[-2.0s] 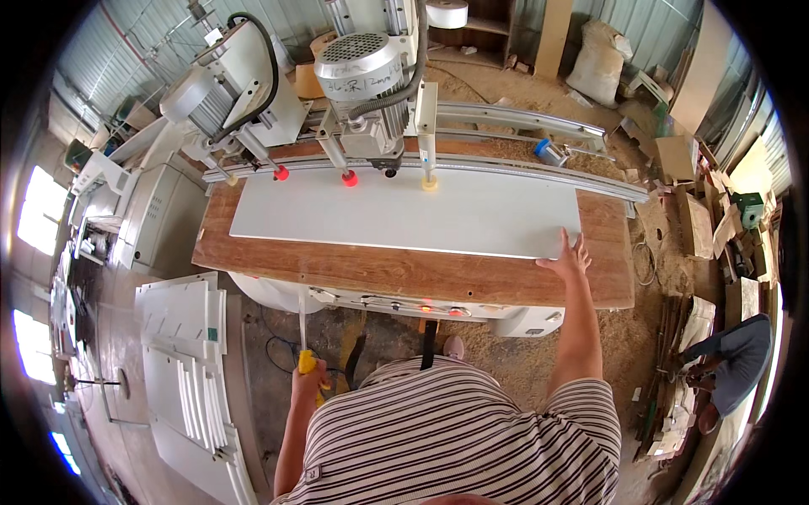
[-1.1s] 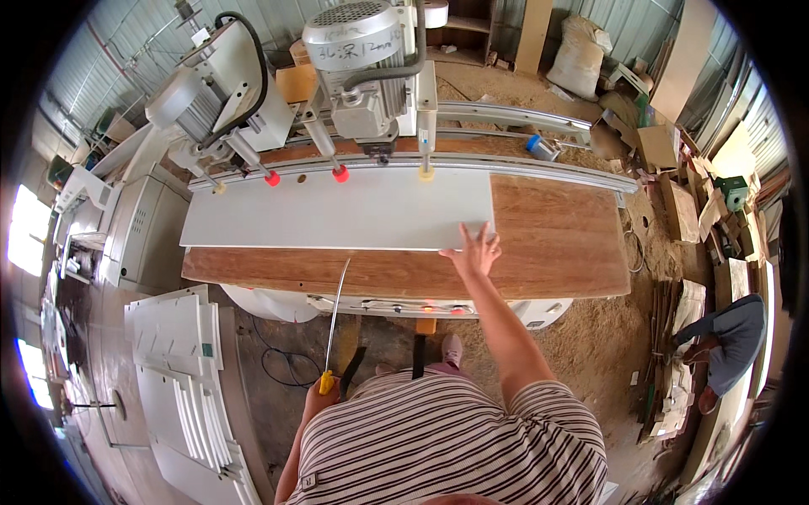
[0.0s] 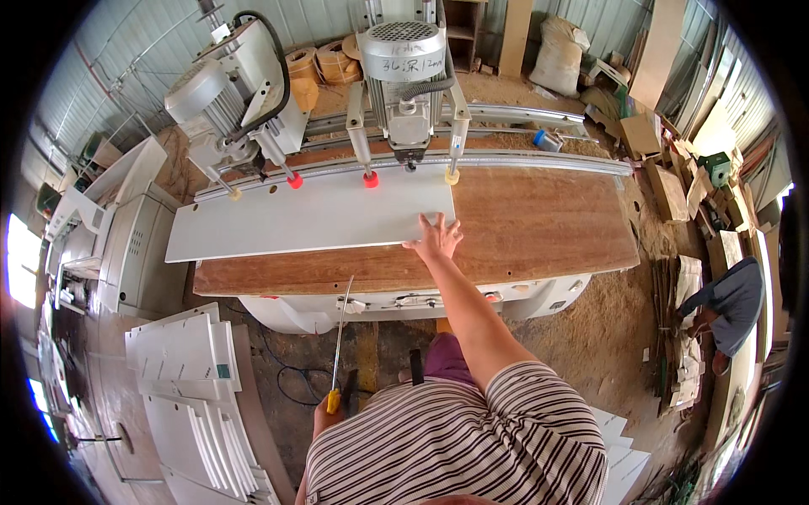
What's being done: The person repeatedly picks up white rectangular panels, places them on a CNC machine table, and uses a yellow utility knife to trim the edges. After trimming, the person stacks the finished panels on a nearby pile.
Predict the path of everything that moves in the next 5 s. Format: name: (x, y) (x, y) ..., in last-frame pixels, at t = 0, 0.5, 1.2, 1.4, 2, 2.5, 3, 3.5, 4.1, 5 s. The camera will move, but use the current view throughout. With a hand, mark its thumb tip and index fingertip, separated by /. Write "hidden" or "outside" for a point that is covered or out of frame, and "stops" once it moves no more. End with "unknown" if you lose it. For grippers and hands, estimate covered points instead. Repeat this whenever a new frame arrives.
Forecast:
yellow air blow gun with long nozzle: (334, 399) (339, 394) (338, 395) (377, 395) (316, 417) (355, 349) (370, 338) (335, 316) (296, 382) (273, 449)
long narrow white panel: (310, 215) (311, 211) (315, 214) (312, 214) (306, 222) (300, 223) (288, 260) (331, 267) (263, 343) (171, 344)
left hand: (335, 399)/(336, 396) (351, 393)/(346, 394) (367, 395)/(366, 402) (390, 400)/(387, 404) (329, 406)/(334, 412) (369, 340)/(368, 340) (386, 325)/(384, 327) (347, 301)/(346, 305) (310, 370)/(307, 371) (270, 437)/(272, 438)
right hand: (409, 246)/(424, 216) (420, 246)/(428, 216) (455, 231)/(455, 220) (456, 224)/(454, 220) (451, 227)/(450, 234) (420, 212)/(423, 182) (432, 267)/(436, 257) (516, 275)/(505, 268) (439, 298)/(442, 282) (208, 327)/(208, 326)

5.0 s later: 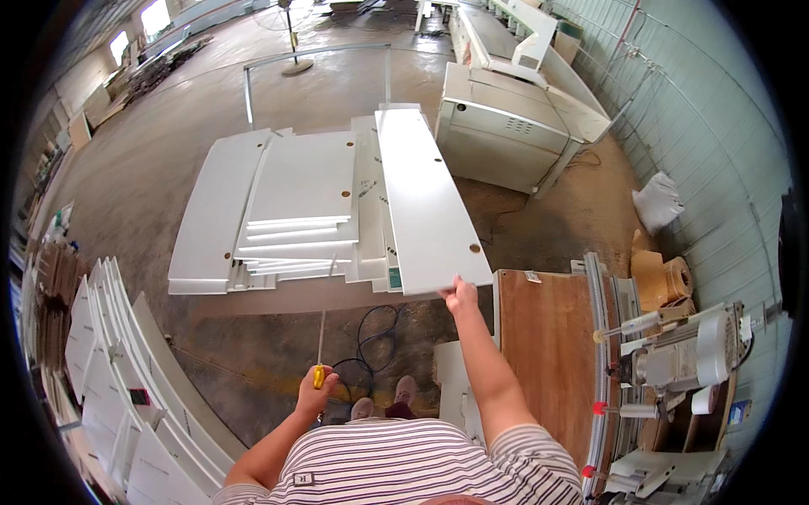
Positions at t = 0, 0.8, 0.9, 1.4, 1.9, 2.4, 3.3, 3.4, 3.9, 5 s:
yellow air blow gun with long nozzle: (319, 375) (268, 376) (265, 374) (262, 427) (263, 467) (265, 498) (217, 496) (206, 485) (214, 477) outside
wide white panel with teal sticker: hidden (103, 415) (103, 415) (103, 415) (103, 415) (103, 415) (106, 429) (115, 431) (129, 430) outside
left hand: (334, 377)/(331, 373) (223, 397)/(234, 371) (232, 404)/(246, 394) outside outside (260, 493)/(270, 494) (212, 485)/(217, 485) (203, 475)/(209, 477) (210, 468)/(216, 471) outside
right hand: (455, 276)/(455, 272) (313, 394)/(314, 392) (307, 384)/(309, 382) (403, 403)/(404, 392) (331, 350)/(338, 344) (203, 371)/(206, 369) (160, 451)/(161, 451) (182, 454)/(184, 454) (157, 376)/(159, 374) (199, 460)/(196, 440)

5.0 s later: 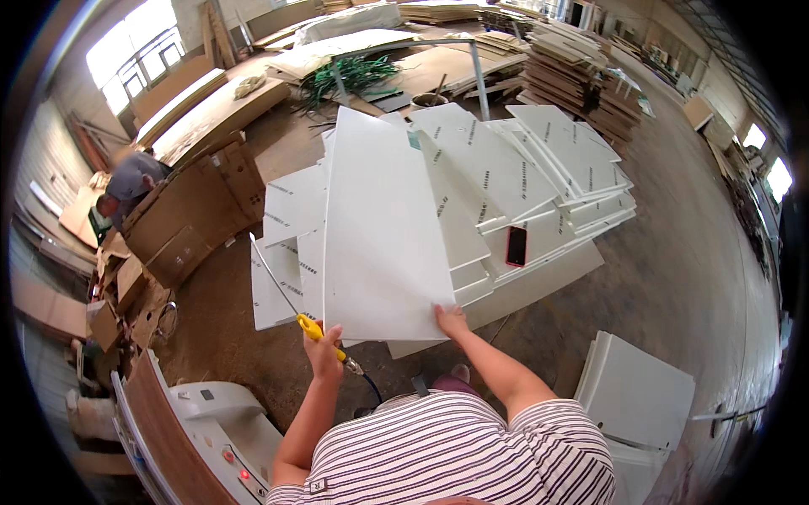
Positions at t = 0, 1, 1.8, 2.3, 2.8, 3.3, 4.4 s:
yellow air blow gun with long nozzle: (311, 328) outside outside outside outside stops
wide white panel with teal sticker: (383, 227) (296, 343) (238, 479) (191, 470) (179, 465) stops
left hand: (340, 327)/(326, 323) outside outside outside outside stops
right hand: (435, 306)/(456, 308) (382, 279)/(366, 294) (255, 403)/(259, 410) (215, 422)/(220, 428) (202, 437)/(213, 442) (196, 436)/(208, 441) (195, 430)/(205, 432)

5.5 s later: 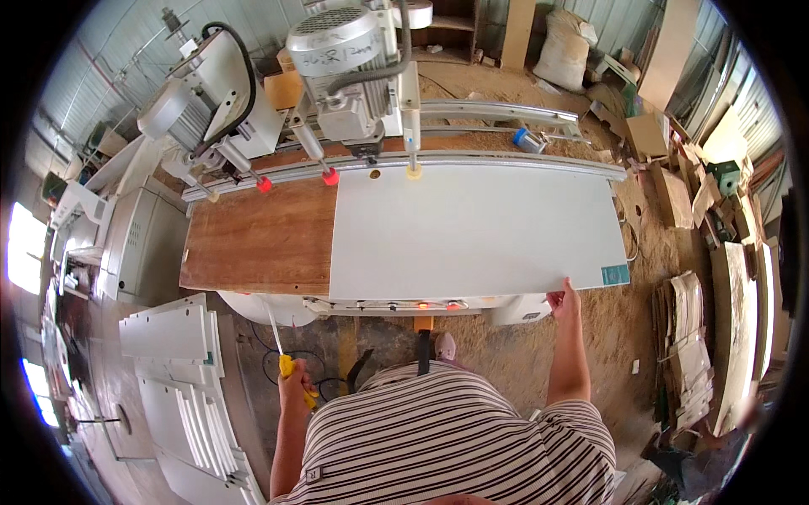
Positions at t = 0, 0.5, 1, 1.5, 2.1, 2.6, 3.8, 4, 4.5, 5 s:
yellow air blow gun with long nozzle: (287, 366) (312, 365) (293, 397) (288, 397) (282, 388) (283, 387) (279, 348) (287, 352) (297, 352) (314, 419)
wide white panel with teal sticker: (480, 230) (398, 240) (302, 240) (295, 240) (300, 242) (304, 241) (331, 238) (315, 246) (358, 307) (342, 356)
left hand: (304, 363)/(307, 365) (327, 371)/(330, 370) (298, 399)/(300, 394) (296, 403)/(296, 394) (292, 393)/(294, 386) (298, 387)/(298, 391) (294, 345)/(299, 350) (304, 344)/(304, 342) (306, 344)/(305, 348) (320, 407)/(321, 408)
right hand: (567, 278)/(558, 283) (473, 296)/(468, 297) (340, 290)/(338, 292) (334, 287)/(330, 289) (333, 290)/(330, 299) (432, 326)/(430, 331) (405, 279)/(406, 293) (415, 302)/(413, 313) (535, 339)/(530, 345) (500, 266)/(506, 263)

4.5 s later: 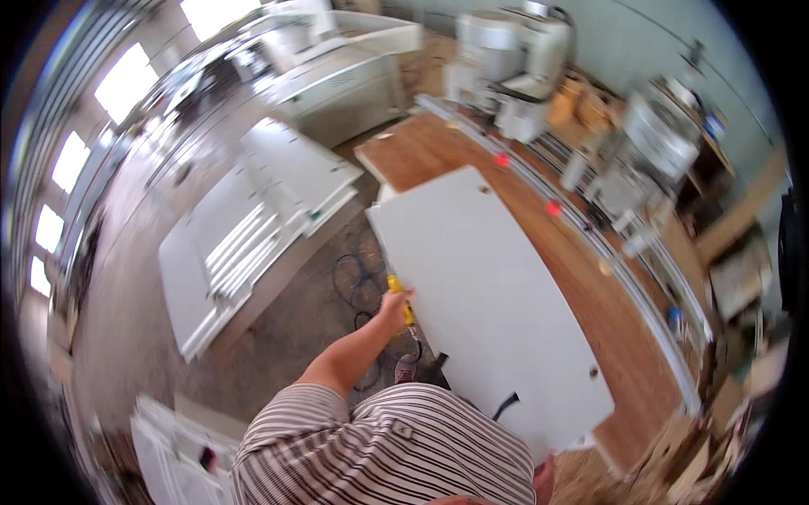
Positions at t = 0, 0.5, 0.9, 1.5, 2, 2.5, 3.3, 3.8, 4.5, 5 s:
yellow air blow gun with long nozzle: (396, 288) (352, 343) (275, 385) (239, 392) (201, 346) (165, 351) (190, 345) (232, 310) (256, 398) (269, 450)
wide white panel with teal sticker: (487, 309) (441, 329) (323, 336) (244, 324) (206, 299) (156, 280) (158, 289) hidden hidden hidden
left hand: (409, 290)/(405, 291) (369, 341)/(367, 342) (284, 375)/(287, 376) (242, 380)/(245, 379) (207, 337)/(206, 339) (167, 345)/(168, 343) (196, 347)/(197, 349) (236, 322)/(241, 320) (247, 401)/(253, 397) (261, 449)/(267, 445)
right hand: (544, 452)/(535, 453) (589, 381)/(590, 382) (520, 331)/(524, 328) (332, 240)/(344, 256) (261, 247)/(267, 257) (185, 315)/(187, 317) (245, 341)/(246, 345) (312, 368)/(309, 368) (241, 468)/(239, 462) (239, 482)/(243, 482)

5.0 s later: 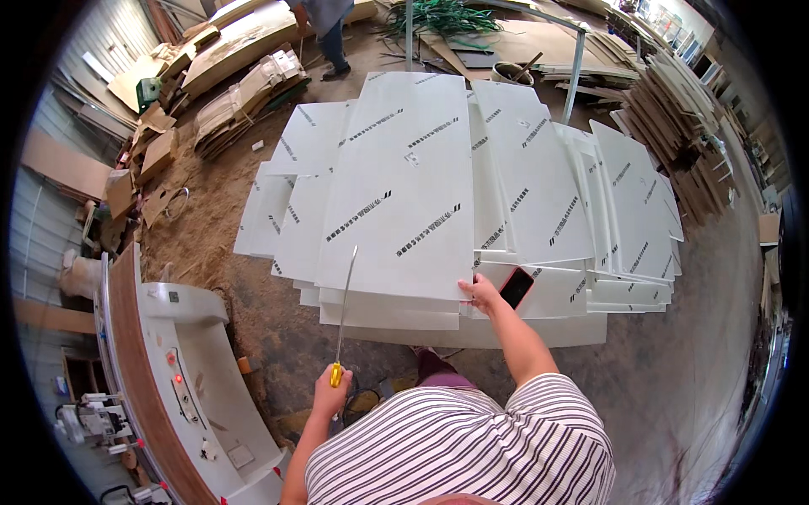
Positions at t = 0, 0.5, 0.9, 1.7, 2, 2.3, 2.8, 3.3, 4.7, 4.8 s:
yellow air blow gun with long nozzle: (336, 374) (373, 377) (336, 424) (217, 427) (218, 463) outside outside outside (210, 418) (209, 418)
wide white panel: (404, 179) (431, 251) (356, 254) (299, 232) (296, 244) (274, 311) (175, 318) (112, 446) (141, 356) (141, 355)
left hand: (349, 374)/(343, 377) (386, 378)/(378, 374) (364, 417)/(335, 405) (243, 417)/(223, 411) (248, 473)/(226, 466) outside outside outside (201, 406)/(203, 409) (200, 405)/(201, 408)
right hand: (459, 284)/(463, 279) (510, 365)/(517, 358) (344, 390)/(368, 385) (361, 316)/(343, 333) (358, 299)/(339, 321) (346, 280)/(326, 301) (214, 264)/(206, 280) (89, 326)/(96, 317) (161, 301)/(150, 318) (160, 300)/(149, 317)

